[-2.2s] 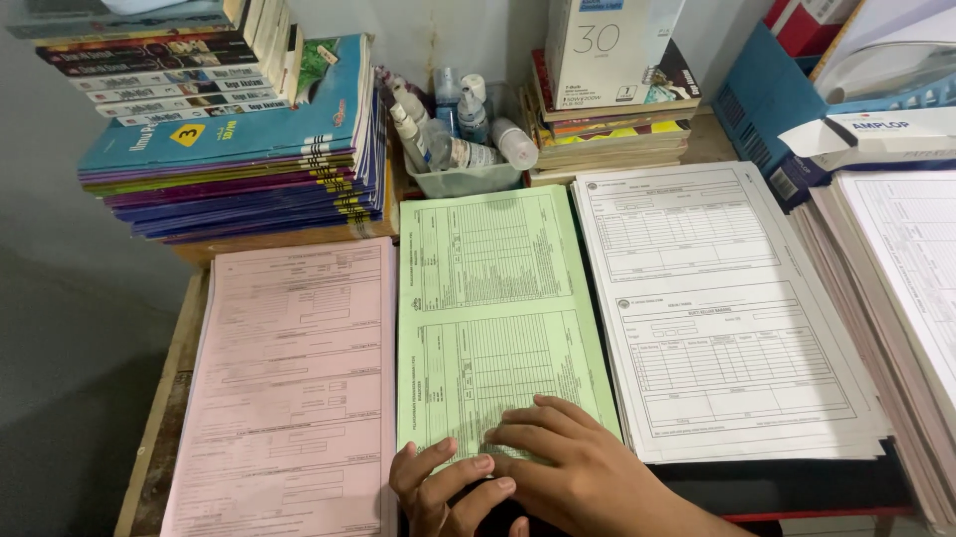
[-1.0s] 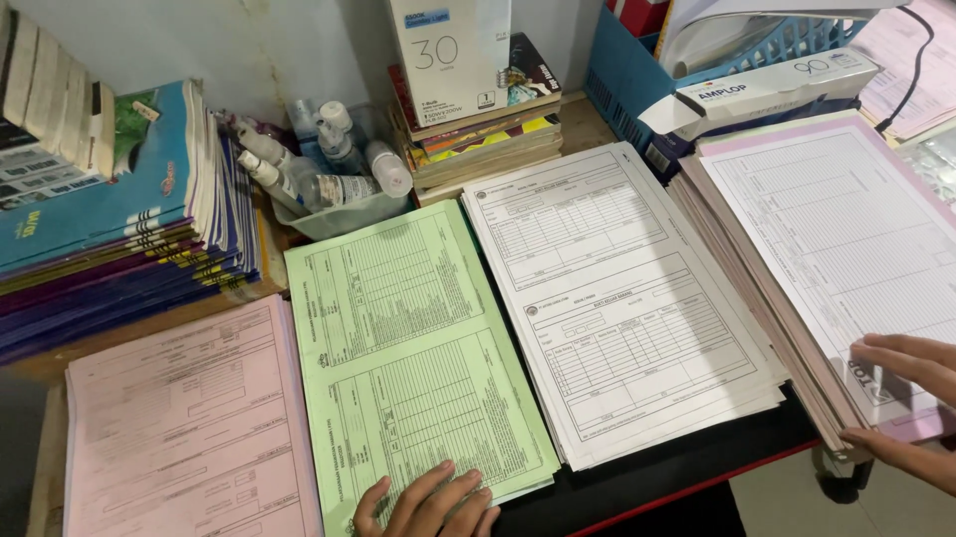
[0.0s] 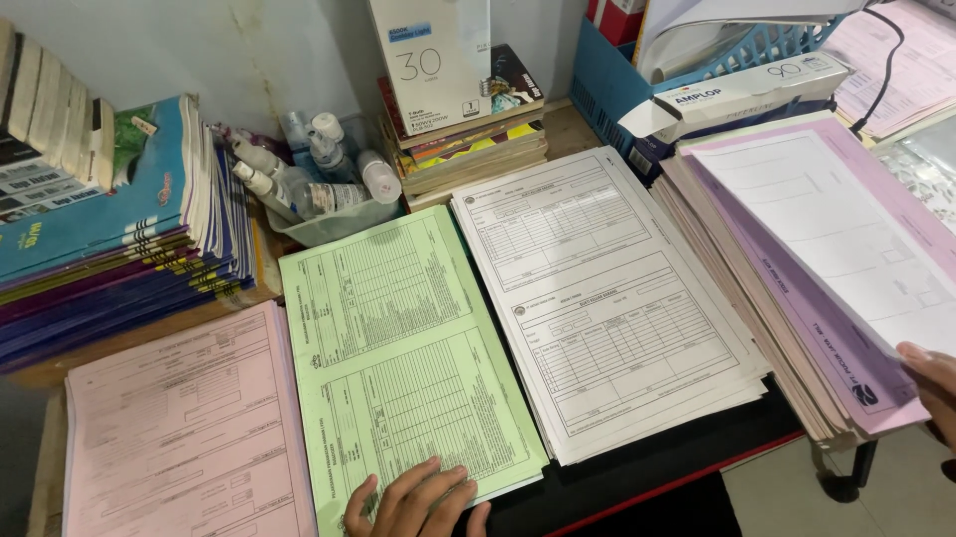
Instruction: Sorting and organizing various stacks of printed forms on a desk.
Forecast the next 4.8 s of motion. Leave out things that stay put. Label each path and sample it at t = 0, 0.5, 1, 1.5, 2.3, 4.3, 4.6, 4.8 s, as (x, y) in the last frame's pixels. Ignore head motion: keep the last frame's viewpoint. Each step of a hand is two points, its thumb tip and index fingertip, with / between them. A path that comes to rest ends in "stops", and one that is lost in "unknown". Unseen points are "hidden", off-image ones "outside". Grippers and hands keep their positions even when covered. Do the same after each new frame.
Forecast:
white TOP report form: (844, 246) (666, 279) (570, 265) (573, 269) (572, 268) (582, 274) stops
bright pink table form: (807, 316) (807, 316) (807, 316) (807, 316) (807, 316) hidden (747, 283) (560, 348)
left hand: (481, 495)/(474, 490) (483, 492)/(474, 487) (482, 495)/(473, 487) (484, 494)/(473, 487) (481, 494)/(472, 488) (482, 493)/(471, 485) (477, 502)/(467, 487) outside/(411, 496)
right hand: (903, 380)/(892, 364) (646, 396)/(631, 387) (562, 392)/(551, 386) (564, 390)/(550, 385) (549, 407)/(545, 389) unknown

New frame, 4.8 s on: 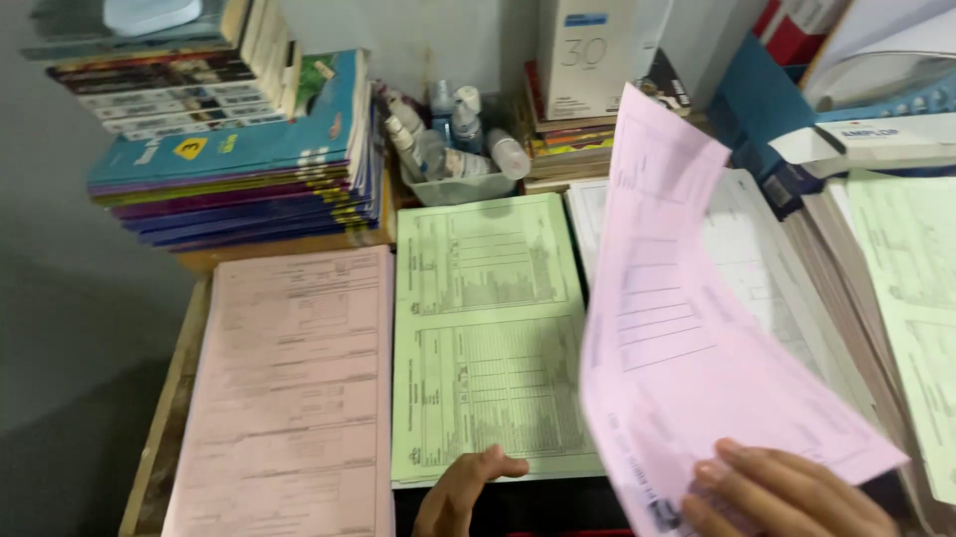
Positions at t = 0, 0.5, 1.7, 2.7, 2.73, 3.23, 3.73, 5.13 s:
bright pink table form: (695, 343) (494, 390) (282, 408) (291, 388) stops
green printed form: (919, 306) (919, 306) (919, 306) (919, 306) (919, 306) outside (874, 332) (533, 348)
left hand: outside/(491, 448) (446, 477)/(452, 442) (189, 482)/(140, 440) (534, 524)/(544, 503) (534, 524)/(544, 503) (560, 502)/(552, 473) (546, 488)/(542, 476) (517, 534)/(511, 468)
right hand: (704, 530)/(684, 498) (546, 526)/(535, 523) (534, 500)/(525, 513) outside outside outside outside/(844, 466) (690, 397)/(722, 345)

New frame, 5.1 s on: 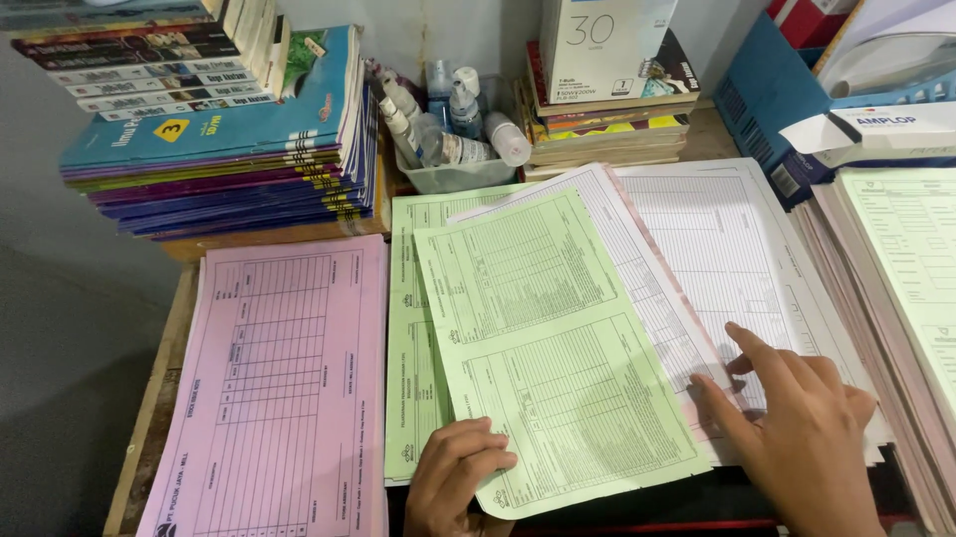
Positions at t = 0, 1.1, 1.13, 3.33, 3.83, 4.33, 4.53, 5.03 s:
green printed form: (545, 340) (553, 334) (552, 334) (534, 318) (424, 331) stops
white TOP report form: (650, 291) (624, 262) (626, 266) hidden hidden (674, 317) (606, 339) (674, 265)
pale pink printed form: (669, 276) (622, 217) (623, 221) hidden hidden (791, 229) (453, 327) (494, 396)
left hand: (524, 531)/(515, 462) (549, 491)/(516, 451) (548, 501)/(517, 455) (671, 493)/(634, 405) (679, 491)/(665, 427) (590, 427)/(571, 374) (529, 430)/(510, 395) (473, 437)/(455, 409)
right hand: (697, 390)/(729, 338) (677, 378)/(687, 354) (682, 375)/(692, 347) unknown

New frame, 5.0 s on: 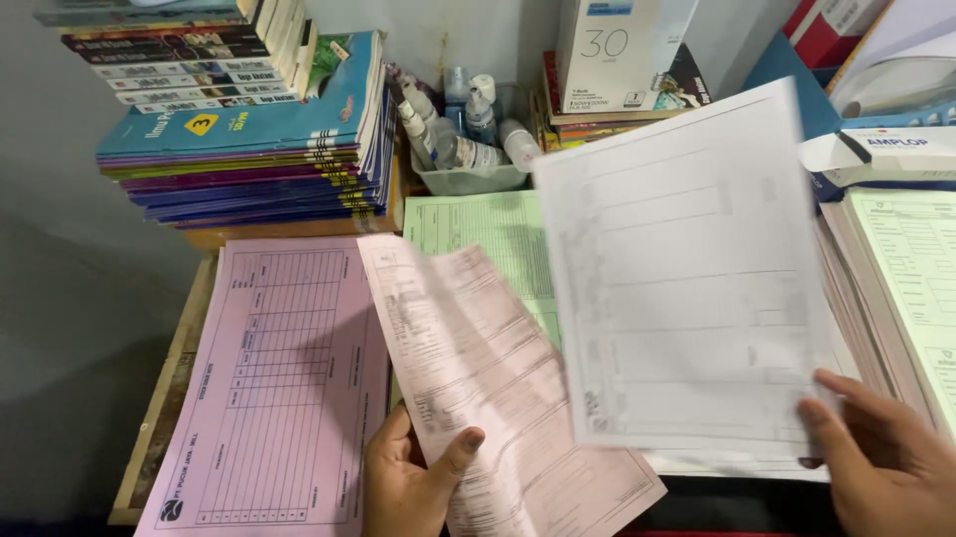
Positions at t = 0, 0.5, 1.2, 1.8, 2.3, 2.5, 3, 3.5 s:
white TOP report form: (684, 276) (715, 299) (712, 291) (702, 290) stops
pale pink printed form: (500, 395) (508, 391) (511, 389) (512, 405) (302, 390) (272, 396) (277, 384) (280, 383)
left hand: (479, 434)/(462, 406) (485, 461)/(461, 394) (492, 467)/(460, 413) (499, 502)/(482, 481) (190, 427)/(161, 378) (187, 421)/(166, 384) stops
right hand: (804, 405)/(817, 376) (853, 383)/(845, 347) (773, 381)/(828, 334) (667, 444)/(661, 433) (664, 447)/(667, 428) (667, 444)/(666, 428) (661, 451)/(662, 427) (666, 444)/(661, 423)

